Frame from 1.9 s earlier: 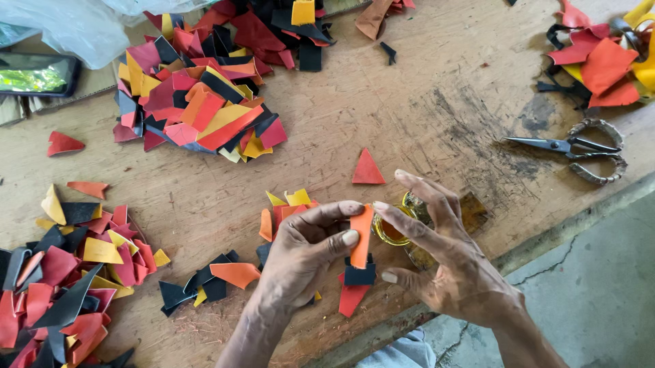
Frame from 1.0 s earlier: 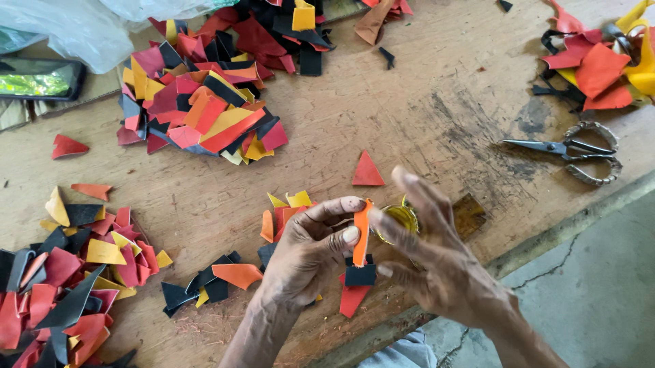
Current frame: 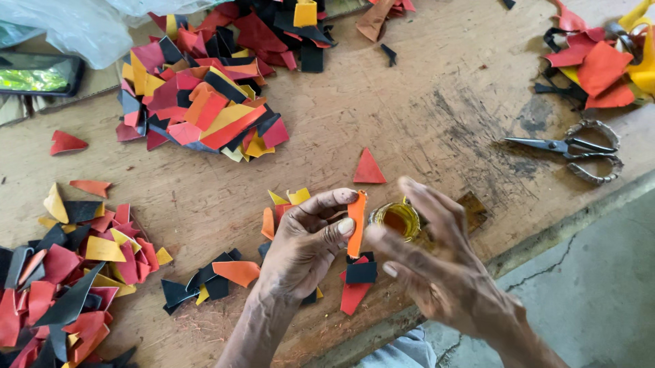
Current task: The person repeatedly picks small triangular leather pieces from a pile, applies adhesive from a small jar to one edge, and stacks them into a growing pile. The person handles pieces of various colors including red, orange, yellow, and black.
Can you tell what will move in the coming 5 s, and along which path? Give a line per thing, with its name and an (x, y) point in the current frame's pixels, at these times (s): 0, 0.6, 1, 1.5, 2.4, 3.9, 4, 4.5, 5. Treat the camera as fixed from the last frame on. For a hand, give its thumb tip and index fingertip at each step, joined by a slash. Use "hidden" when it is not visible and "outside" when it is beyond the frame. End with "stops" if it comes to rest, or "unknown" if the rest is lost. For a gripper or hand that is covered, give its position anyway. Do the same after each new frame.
orange leather strip: (356, 224) (332, 214) (336, 221) (361, 230) (349, 216) (371, 164) (373, 162) (374, 164) (366, 164)
left hand: (345, 224)/(350, 196) (325, 225)/(330, 202) (333, 228)/(328, 212) (348, 233)/(359, 219) (340, 223)/(346, 209) (370, 170)/(365, 157) (373, 168)/(366, 154) (378, 170)/(368, 156) (327, 167)/(323, 168)
right hand: (386, 276)/(375, 246) (406, 260)/(391, 223) (420, 268)/(416, 234) (386, 280)/(377, 207) (388, 275)/(364, 261) (446, 202)/(457, 159) (448, 202)/(459, 160) (442, 205)/(448, 166) (448, 224)/(455, 184)

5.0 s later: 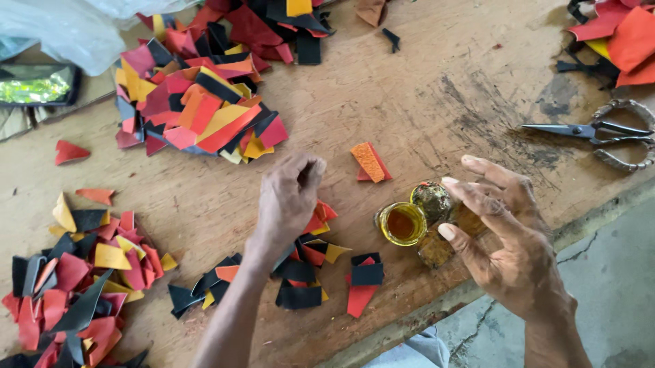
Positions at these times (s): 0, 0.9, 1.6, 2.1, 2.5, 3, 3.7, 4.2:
long red leather triangle: (315, 220) hidden (321, 226) (349, 234) (348, 225) (345, 219) (327, 241) (332, 233)
left hand: (320, 168)/(316, 168) (288, 239)/(285, 227) (312, 220)/(302, 198) (333, 237)/(336, 209) (332, 235)/(336, 201) (332, 233)/(335, 198) (324, 242)/(331, 212) (324, 244)/(323, 221)
right hand: (444, 229)/(452, 186) (396, 264)/(390, 224) (426, 266)/(433, 220) (369, 293)/(363, 214) (368, 298)/(358, 235) (365, 298)/(344, 248) (410, 264)/(392, 212) (397, 262)/(386, 229)

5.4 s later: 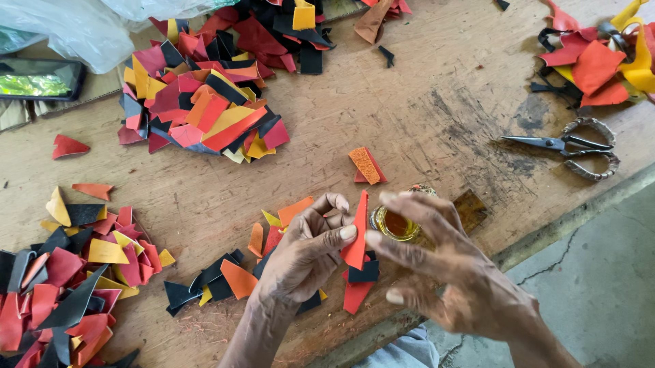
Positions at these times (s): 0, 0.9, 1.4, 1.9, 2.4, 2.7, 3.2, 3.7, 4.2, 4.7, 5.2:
long red leather triangle: (357, 235) (355, 241) (354, 229) (365, 193) (371, 161) (371, 163) (361, 161) stops
orange leather strip: (295, 210) (295, 210) (295, 210) (295, 210) (295, 210) (295, 210) (295, 210) (300, 210) (340, 226) (362, 243) (359, 240)
left hand: (348, 228)/(347, 209) (348, 235)/(346, 214) (346, 223)/(344, 202) (355, 198)/(360, 190) (360, 172)/(369, 160) (355, 178)/(371, 165) (315, 196)/(321, 184) (291, 209)/(286, 201) (334, 236)/(333, 210) (351, 252)/(356, 221) (348, 236)/(353, 216)
right hand: (392, 302)/(378, 245) (377, 263)/(375, 232) (375, 275)/(368, 241) (434, 234)/(440, 196) (447, 219)/(451, 180) (443, 219)/(446, 184) (428, 260)/(419, 215) (406, 257)/(400, 219) (422, 264)/(418, 232) (386, 299)/(381, 217) (387, 297)/(386, 221)

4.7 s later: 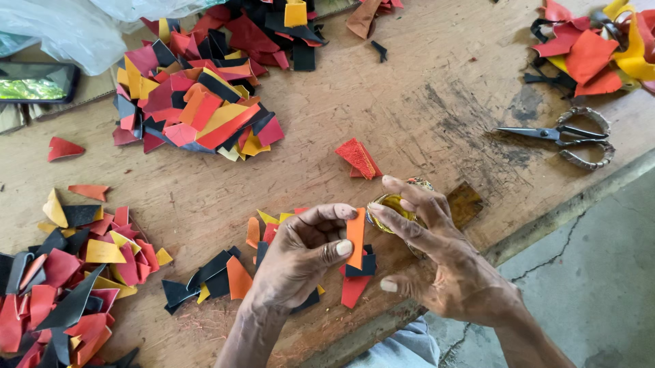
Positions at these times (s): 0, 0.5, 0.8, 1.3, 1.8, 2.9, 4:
orange leather strip: (355, 237) (352, 235) (345, 225) (350, 235) (339, 220) (350, 226) (348, 180)
left hand: (346, 247)/(350, 216) (342, 231)/(347, 212) (335, 225)/(338, 204) (340, 232)/(336, 199) (337, 225)/(337, 207) (345, 224)/(350, 207) (339, 197)/(346, 182)
right hand: (380, 293)/(373, 211) (382, 291)/(378, 215) (370, 319)/(353, 275) (388, 232)/(382, 181) (432, 235)/(414, 222) (372, 271)/(367, 216) (430, 224)/(440, 179)

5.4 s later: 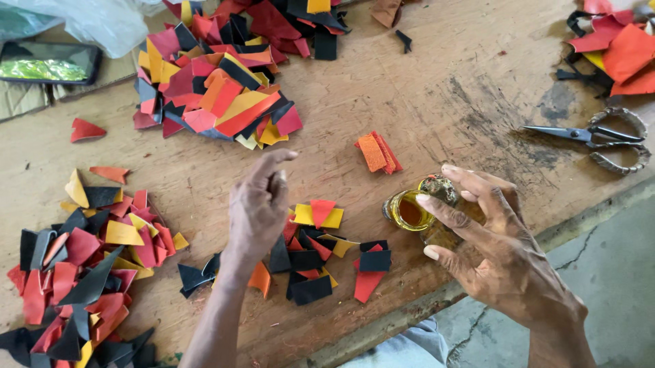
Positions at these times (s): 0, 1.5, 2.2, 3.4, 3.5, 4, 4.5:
yellow leather strip: (318, 216) (300, 199) (343, 212) (361, 231) (361, 228) (352, 211) (345, 209)
left hand: (281, 175)/(290, 155) (284, 210)/(281, 190) (337, 219)/(335, 196) (356, 238)/(358, 199) (355, 236)/(358, 196) (348, 221)/(346, 183) (343, 218)/(348, 195)
right hand: (428, 257)/(420, 201) (413, 248)/(411, 213) (435, 256)/(435, 222) (386, 280)/(382, 209) (379, 286)/(378, 221) (381, 295)/(370, 270) (456, 231)/(430, 221)

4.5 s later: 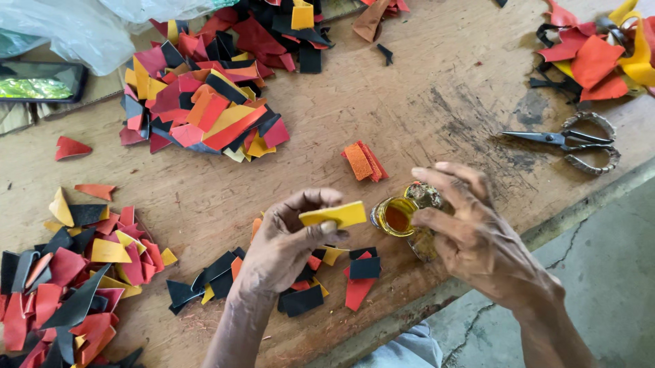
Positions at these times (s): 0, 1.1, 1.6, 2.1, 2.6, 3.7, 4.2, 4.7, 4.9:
yellow leather strip: (334, 216) (349, 219) (344, 212) (341, 206) (337, 195) (358, 168) stops
left hand: (332, 224)/(336, 202) (346, 221)/(350, 195) (342, 212)/(340, 190) (339, 205)/(339, 181) (337, 211)/(343, 190) (357, 178)/(357, 159) (293, 192)/(298, 175) (313, 220)/(312, 211) (312, 214)/(308, 199)
right hand: (441, 233)/(416, 224) (380, 256)/(364, 219) (379, 262)/(356, 240) (381, 269)/(354, 262) (417, 206)/(412, 171) (434, 225)/(436, 183) (417, 263)/(400, 216) (401, 253)/(396, 217) (404, 255)/(393, 217)

